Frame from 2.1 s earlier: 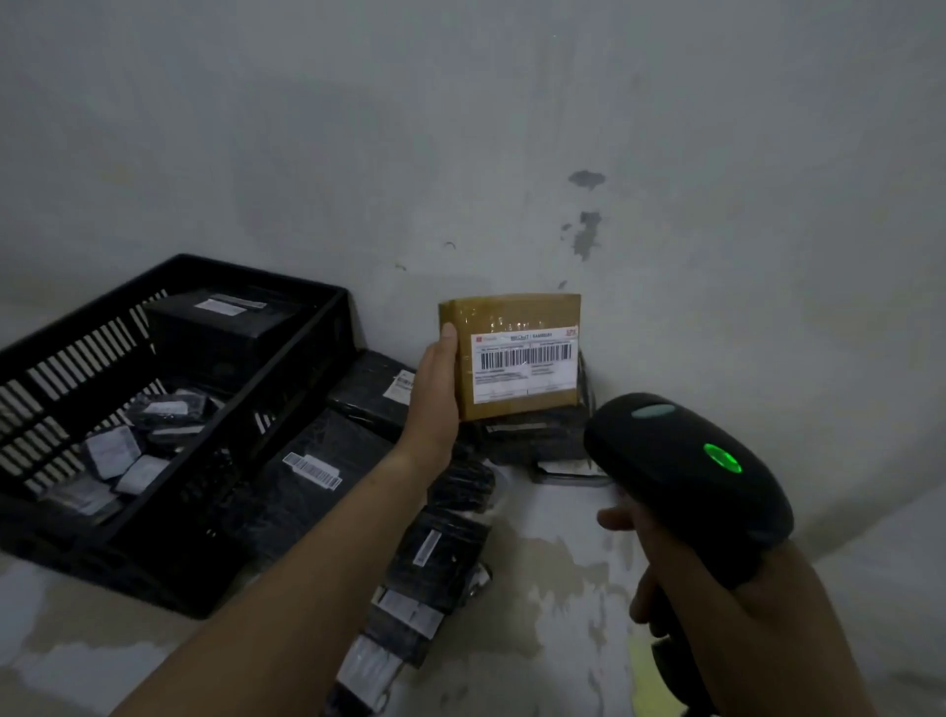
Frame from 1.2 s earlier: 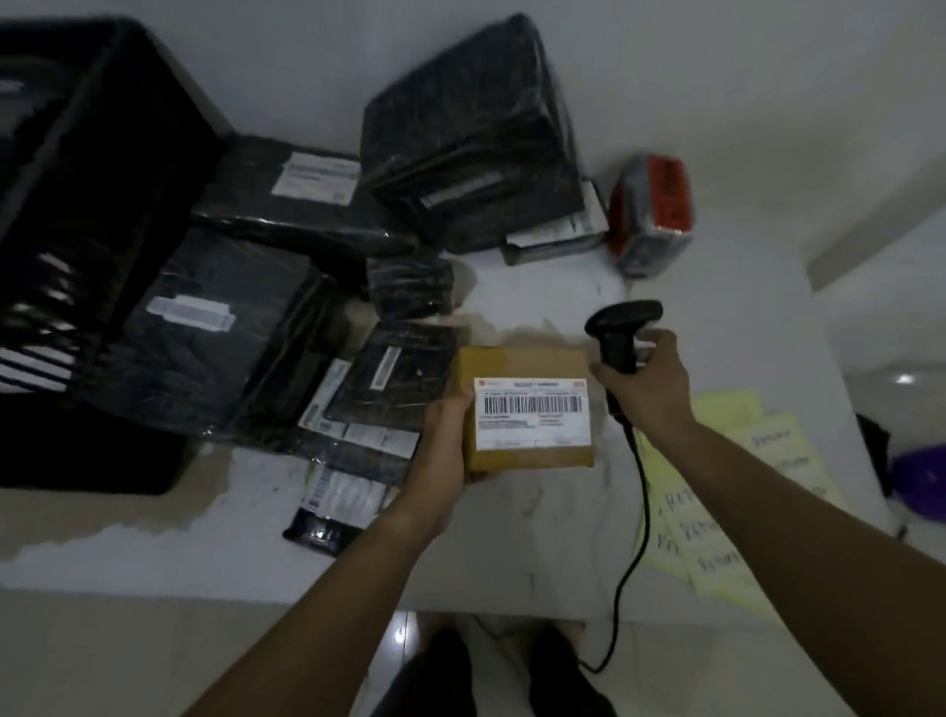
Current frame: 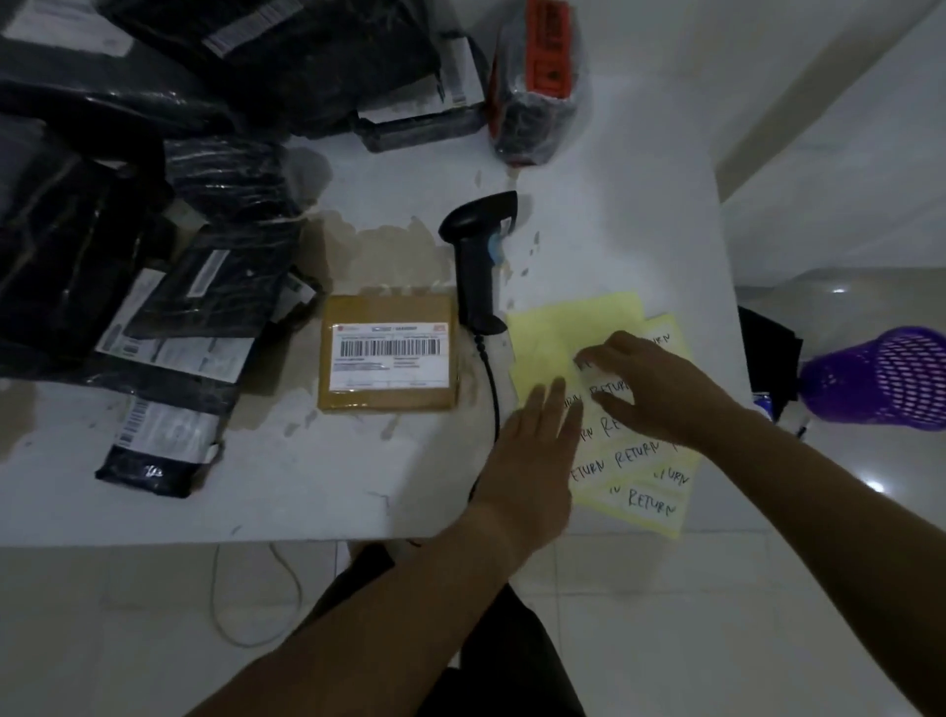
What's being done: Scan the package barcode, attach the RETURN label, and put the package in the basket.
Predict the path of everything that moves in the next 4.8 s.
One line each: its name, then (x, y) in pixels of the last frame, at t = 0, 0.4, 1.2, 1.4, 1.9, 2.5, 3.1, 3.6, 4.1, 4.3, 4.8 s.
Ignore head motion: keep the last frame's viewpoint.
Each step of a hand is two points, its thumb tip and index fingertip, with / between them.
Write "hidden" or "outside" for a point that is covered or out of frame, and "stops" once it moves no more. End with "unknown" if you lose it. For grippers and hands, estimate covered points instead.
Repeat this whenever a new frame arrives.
white RETURN sticker: (594, 361) (594, 361) (594, 361) (594, 361) (591, 365) (595, 365) (700, 345) (513, 407) (334, 428) (337, 441) (369, 393)
left hand: (560, 470)/(569, 396) (560, 450)/(552, 376) (562, 450)/(554, 377) (562, 451)/(554, 377) (561, 451)/(553, 377) (563, 448)/(555, 375) (565, 453)/(558, 377) (418, 408)/(423, 426) (341, 417)/(353, 423) (350, 426)/(351, 431) (353, 381)/(344, 379)
right hand: (598, 398)/(580, 357) (594, 395)/(572, 355) (583, 381)/(606, 367) (582, 380)/(599, 368) (579, 379)/(593, 366) (586, 371)/(591, 362) (708, 337)/(699, 331) (511, 424)/(519, 440) (331, 479)/(364, 460) (361, 435)/(377, 402) (403, 394)/(419, 395)

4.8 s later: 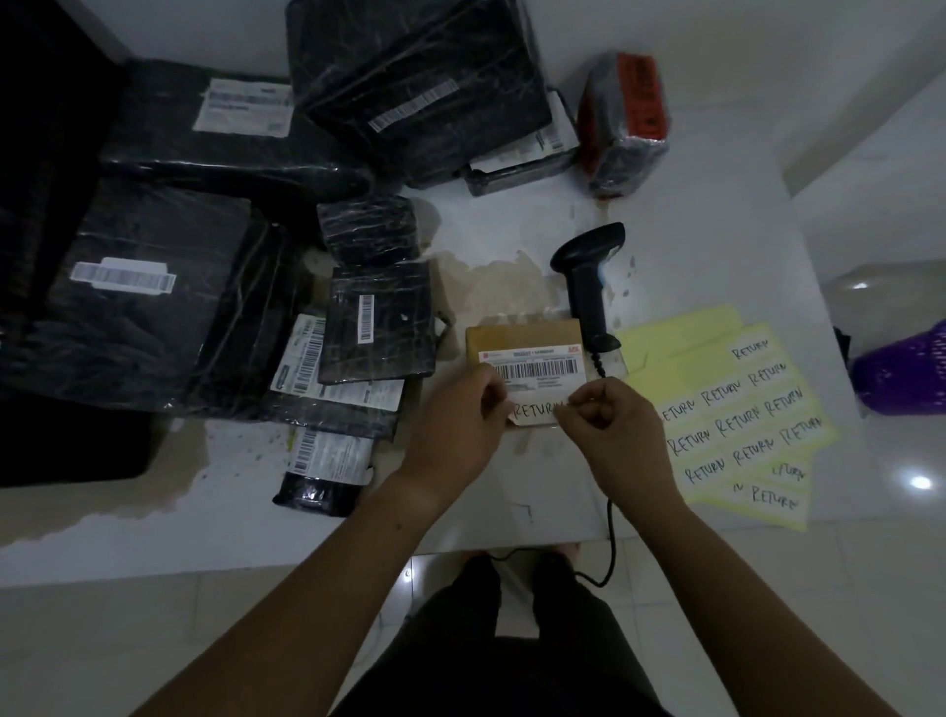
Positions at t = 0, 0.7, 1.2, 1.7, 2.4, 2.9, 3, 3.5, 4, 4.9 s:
brown cardboard box: (526, 373) (526, 373) (525, 371) (529, 376) outside outside outside outside hidden hidden
white RETURN sticker: (535, 409) (533, 403) (533, 405) (538, 405) outside outside outside outside hidden hidden
flat black barcoded package: (378, 321) (378, 321) (378, 321) (378, 321) (378, 321) (378, 321) (378, 321) (378, 321) (378, 321) (470, 335)
left hand: (508, 401)/(503, 398) (508, 405)/(505, 397) (520, 401)/(485, 382) (506, 393)/(461, 350) outside outside outside outside outside (398, 339)/(417, 343)
right hand: (557, 409)/(572, 409) (552, 404)/(586, 405) (548, 446)/(567, 377) (576, 388)/(576, 353) outside/(131, 229) outside outside outside (230, 216)/(227, 133) (566, 321)/(599, 299)

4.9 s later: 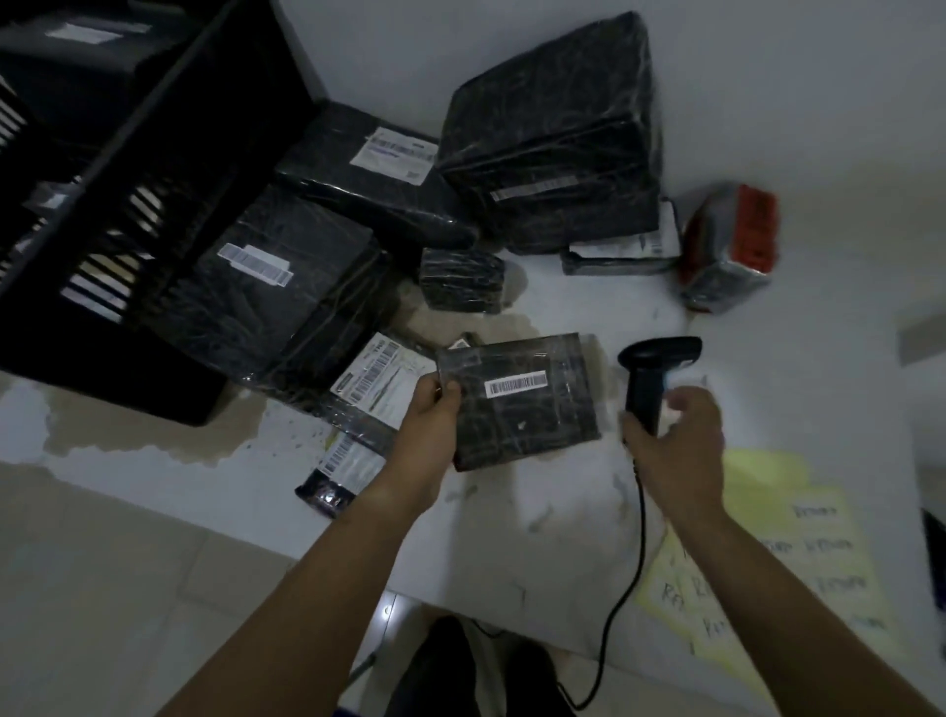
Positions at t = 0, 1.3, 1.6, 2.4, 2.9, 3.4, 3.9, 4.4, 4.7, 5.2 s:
black barcode scanner: (647, 384) (676, 466) (674, 457) (678, 385) (669, 376) stops
flat black barcoded package: (520, 399) (569, 367) (571, 366) (547, 437) (558, 442) stops
left hand: (453, 383)/(469, 391) (499, 352)/(507, 334) (499, 351)/(528, 341) (509, 430)/(503, 401) (518, 453)/(494, 397) (748, 583)/(759, 517) (748, 584)/(750, 497) stops
right hand: (618, 417)/(658, 406) (685, 488)/(635, 493) (683, 472)/(637, 479) (660, 397)/(683, 373) (714, 397)/(722, 382) (821, 537)/(812, 507) (809, 521)/(789, 495) (796, 523)/(790, 491) (793, 519)/(803, 501) (799, 527)/(786, 496)

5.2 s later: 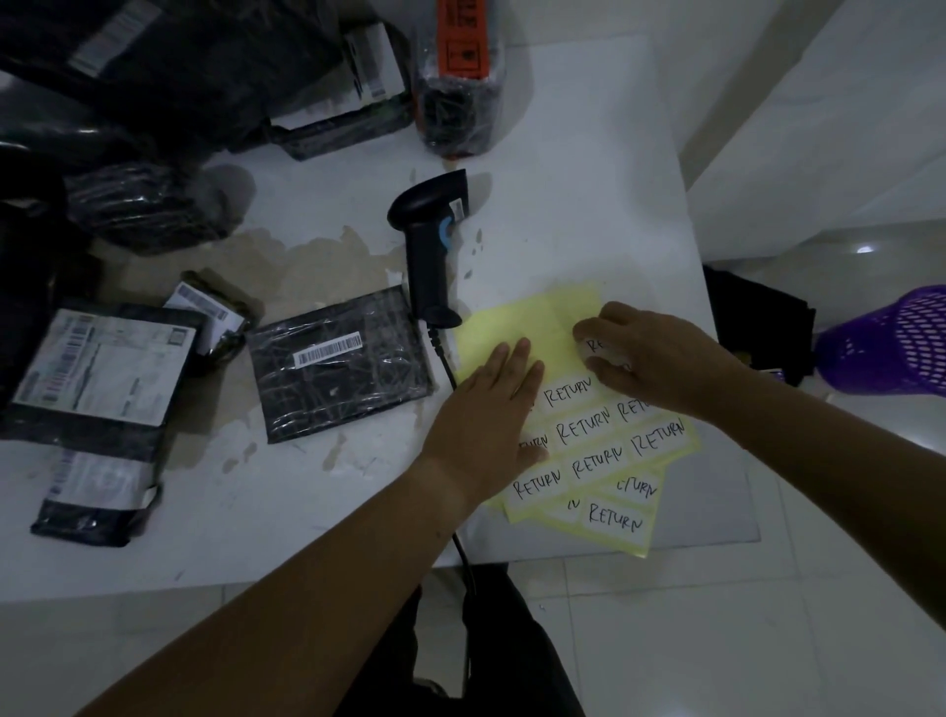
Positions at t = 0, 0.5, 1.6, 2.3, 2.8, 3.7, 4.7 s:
flat black barcoded package: (340, 364) (340, 364) (340, 364) (340, 364) (340, 364) (340, 364) outside
white RETURN sticker: (600, 346) (598, 347) (729, 294) (367, 377) (330, 381) (344, 387) outside
left hand: (552, 438)/(541, 350) (552, 440)/(541, 351) (552, 440)/(541, 350) (353, 366)/(365, 373) (289, 384)/(293, 400) (303, 418)/(300, 383) outside
right hand: (591, 362)/(578, 335) (589, 357)/(579, 333) (759, 283)/(752, 291) (362, 341)/(362, 327) (344, 371)/(344, 367) (350, 425)/(363, 360) outside

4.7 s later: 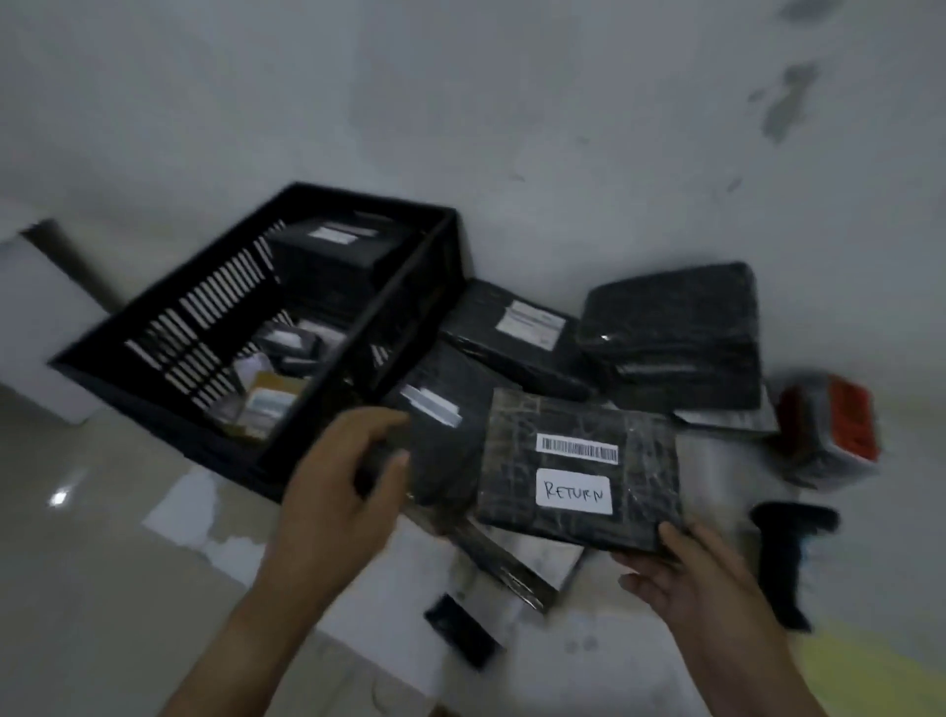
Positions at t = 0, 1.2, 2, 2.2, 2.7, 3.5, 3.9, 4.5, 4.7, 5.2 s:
black barcode scanner: (783, 559) (783, 559) (783, 559) (783, 559) (783, 559) (780, 552) (821, 626) (803, 627) (803, 625) (815, 634)
flat black barcoded package: (578, 472) (250, 386) (250, 386) (250, 386) hidden hidden hidden hidden hidden hidden
white RETURN sticker: (573, 492) (243, 400) (243, 400) hidden hidden hidden hidden hidden hidden hidden
small package marked A: (588, 510) (588, 510) (588, 510) (589, 509) (683, 523) (678, 536) (693, 535) (698, 531) stops
left hand: (406, 451)/(410, 423) (107, 365)/(118, 353) (568, 559)/(567, 510) (553, 581)/(557, 531) (608, 542)/(595, 508) (654, 544)/(664, 528) (669, 554)/(672, 530) (669, 553)/(679, 533) (672, 550)/(686, 533) (675, 541)/(682, 521)
right hand: (654, 531)/(646, 520) (242, 353)/(249, 342) (616, 533)/(627, 510) (602, 528)/(609, 536) (719, 533)/(721, 519) (753, 543)/(777, 539) (791, 620)/(787, 645) (768, 623)/(769, 664) (769, 624)/(774, 664) (775, 631)/(782, 677)

